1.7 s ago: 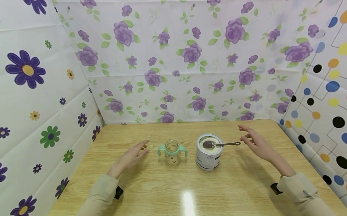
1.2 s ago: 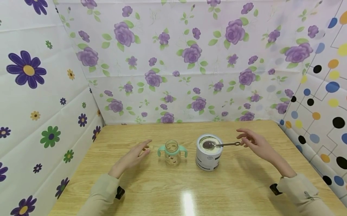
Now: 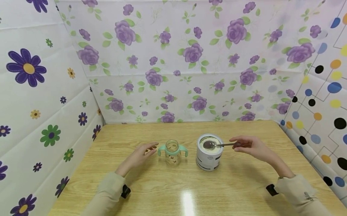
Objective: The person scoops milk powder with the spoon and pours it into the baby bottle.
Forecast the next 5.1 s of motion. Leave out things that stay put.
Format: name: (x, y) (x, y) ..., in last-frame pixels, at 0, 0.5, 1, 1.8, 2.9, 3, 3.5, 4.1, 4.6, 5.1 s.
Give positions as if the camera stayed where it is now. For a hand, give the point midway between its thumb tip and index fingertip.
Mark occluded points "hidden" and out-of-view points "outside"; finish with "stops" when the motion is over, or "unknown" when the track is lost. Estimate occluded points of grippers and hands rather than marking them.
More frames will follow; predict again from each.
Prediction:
dark brown long-handled spoon: (221, 145) (221, 144) (220, 141) (218, 144) (219, 141) (218, 141) (220, 141) (220, 139) (218, 138) (217, 136)
left hand: (156, 145) (160, 146) stops
right hand: (229, 144) (229, 142) (228, 139) (223, 139) (228, 136) (228, 136) (229, 137) (228, 136) (226, 134) (226, 133)

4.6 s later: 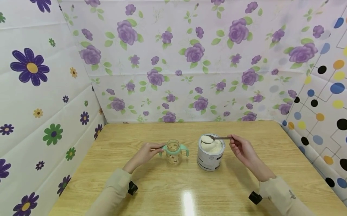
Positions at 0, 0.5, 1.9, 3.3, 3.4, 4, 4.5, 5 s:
dark brown long-handled spoon: (219, 138) (218, 136) (215, 134) (210, 133) (210, 133) (208, 133) (206, 132) (205, 132)
right hand: (228, 134) (228, 133) (225, 130) (220, 129) (220, 129) (218, 128) (216, 128) (215, 127)

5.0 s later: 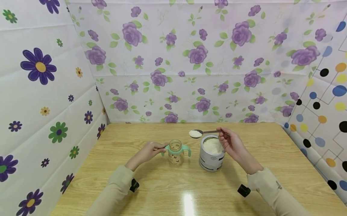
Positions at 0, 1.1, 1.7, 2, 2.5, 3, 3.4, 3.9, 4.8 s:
dark brown long-handled spoon: (208, 132) (205, 132) (202, 133) (200, 134) (198, 135) (195, 135) (193, 136) (191, 136) (188, 137)
right hand: (217, 128) (214, 128) (211, 128) (208, 129) (206, 129) (203, 129) (200, 129) (197, 129) (193, 130)

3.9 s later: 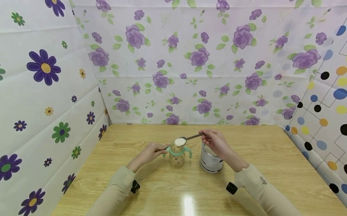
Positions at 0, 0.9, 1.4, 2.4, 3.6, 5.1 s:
dark brown long-handled spoon: (192, 137) (189, 139) (188, 140) (185, 145) (187, 145) (189, 140)
right hand: (198, 130) (194, 131) (191, 133) (183, 142) (186, 145) (191, 137)

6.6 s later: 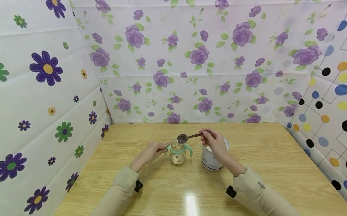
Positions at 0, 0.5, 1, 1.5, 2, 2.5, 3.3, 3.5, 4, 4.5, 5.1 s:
dark brown long-handled spoon: (194, 136) (195, 136) (196, 136) (198, 135) (200, 135) (201, 135) (203, 136) (203, 136) (204, 137) (206, 136) (208, 134)
right hand: (198, 131) (200, 131) (201, 131) (203, 130) (205, 130) (206, 130) (208, 130) (208, 130) (209, 130) (211, 128) (214, 127)

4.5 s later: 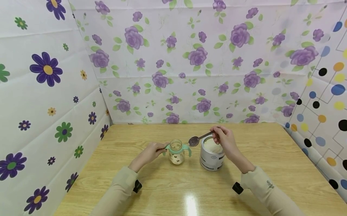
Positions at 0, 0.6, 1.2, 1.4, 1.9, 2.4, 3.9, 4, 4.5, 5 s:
dark brown long-handled spoon: (204, 136) (207, 134) (209, 134) (210, 134) (211, 134) (213, 135) (220, 136) (220, 136) (222, 133) (220, 132)
right hand: (209, 128) (212, 127) (215, 126) (215, 126) (217, 126) (219, 125) (224, 125) (224, 125) (224, 125) (219, 129)

